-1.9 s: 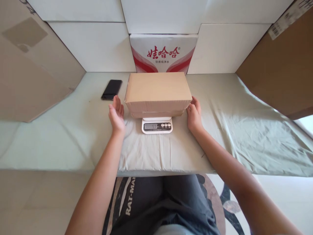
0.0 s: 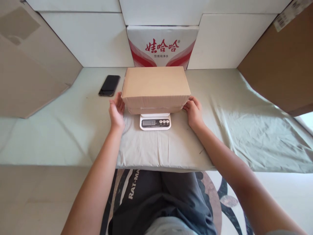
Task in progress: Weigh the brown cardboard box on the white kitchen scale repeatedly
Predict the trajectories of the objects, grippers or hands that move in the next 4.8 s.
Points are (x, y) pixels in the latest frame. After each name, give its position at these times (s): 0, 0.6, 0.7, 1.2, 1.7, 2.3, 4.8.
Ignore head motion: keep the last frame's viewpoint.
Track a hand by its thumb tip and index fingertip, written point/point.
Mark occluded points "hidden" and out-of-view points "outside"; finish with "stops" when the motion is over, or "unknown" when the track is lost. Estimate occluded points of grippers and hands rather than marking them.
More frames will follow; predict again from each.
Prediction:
brown cardboard box: (156, 91) (156, 91) (156, 91) (156, 91) (156, 91) (158, 65) (155, 73)
left hand: (107, 97)/(121, 92) (109, 98)/(123, 92) (110, 100)/(124, 92) (116, 104)/(127, 94) (114, 105)/(129, 98) (113, 76)/(131, 77) (130, 76)/(136, 77)
right hand: (185, 100)/(184, 100) (185, 101)/(184, 100) (187, 99)/(185, 100) (190, 97)/(184, 93) (192, 98)/(179, 90) (198, 73)/(181, 64) (176, 77)/(173, 74)

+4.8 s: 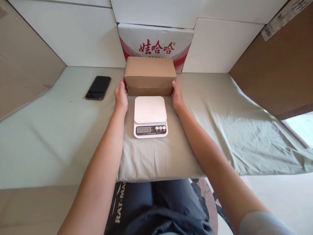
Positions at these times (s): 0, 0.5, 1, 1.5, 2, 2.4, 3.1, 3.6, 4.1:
brown cardboard box: (150, 76) (149, 72) (151, 85) (152, 93) stops
right hand: (172, 80)/(168, 77) (169, 79)/(166, 72) (180, 108)/(179, 85) (178, 118)/(179, 94) (178, 115)/(177, 94) (183, 113)/(180, 93) (194, 105)/(190, 93) (195, 102)/(189, 95) (194, 101)/(186, 96)

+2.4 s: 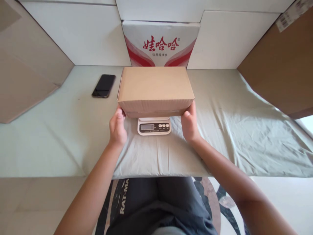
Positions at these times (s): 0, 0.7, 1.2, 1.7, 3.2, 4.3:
left hand: (118, 113)/(124, 99) (114, 109)/(123, 95) (112, 107)/(121, 95) (112, 106)/(123, 96) (113, 106)/(126, 101) (114, 108)/(123, 100)
right hand: (186, 110)/(184, 90) (199, 102)/(195, 91) (200, 100)/(194, 92) (199, 99)/(191, 94) (195, 99)/(188, 95) (193, 104)/(182, 94)

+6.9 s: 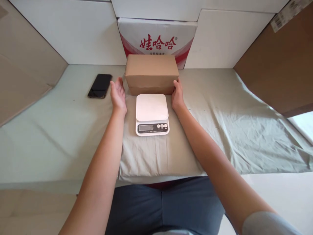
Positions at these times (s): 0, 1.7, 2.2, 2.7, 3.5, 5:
brown cardboard box: (152, 74) (150, 74) (152, 80) (155, 90) (154, 92) (153, 92)
left hand: (108, 79)/(121, 75) (121, 78)/(129, 77) (113, 107)/(122, 87) (116, 118)/(122, 100) (113, 118)/(122, 101) (102, 97)/(103, 114)
right hand: (174, 80)/(171, 74) (169, 80)/(166, 75) (177, 107)/(178, 85) (179, 116)/(181, 94) (178, 116)/(178, 96) (201, 89)/(201, 107)

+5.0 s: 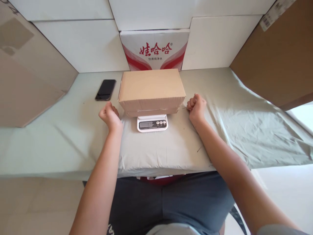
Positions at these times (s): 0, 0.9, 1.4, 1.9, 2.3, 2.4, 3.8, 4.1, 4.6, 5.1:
brown cardboard box: (152, 93) (152, 93) (152, 93) (152, 93) (153, 91) (155, 86) (150, 77) stops
left hand: (108, 99)/(109, 114) (93, 100)/(117, 94) unknown
right hand: (196, 87)/(198, 104) (194, 91)/(185, 88) (189, 95)/(183, 85) (189, 94)/(178, 83) (188, 97)/(177, 86) (191, 90)/(177, 80) unknown

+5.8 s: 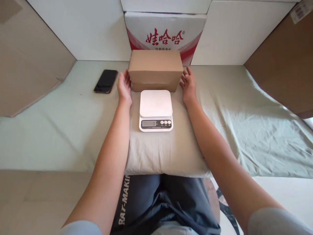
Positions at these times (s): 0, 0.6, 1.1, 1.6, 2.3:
brown cardboard box: (156, 70) (156, 70) (155, 56) (154, 85) (157, 88)
right hand: (185, 74)/(185, 67) (185, 72)/(183, 66) (181, 67)/(178, 52) (179, 106)/(180, 82) (188, 102)/(189, 81)

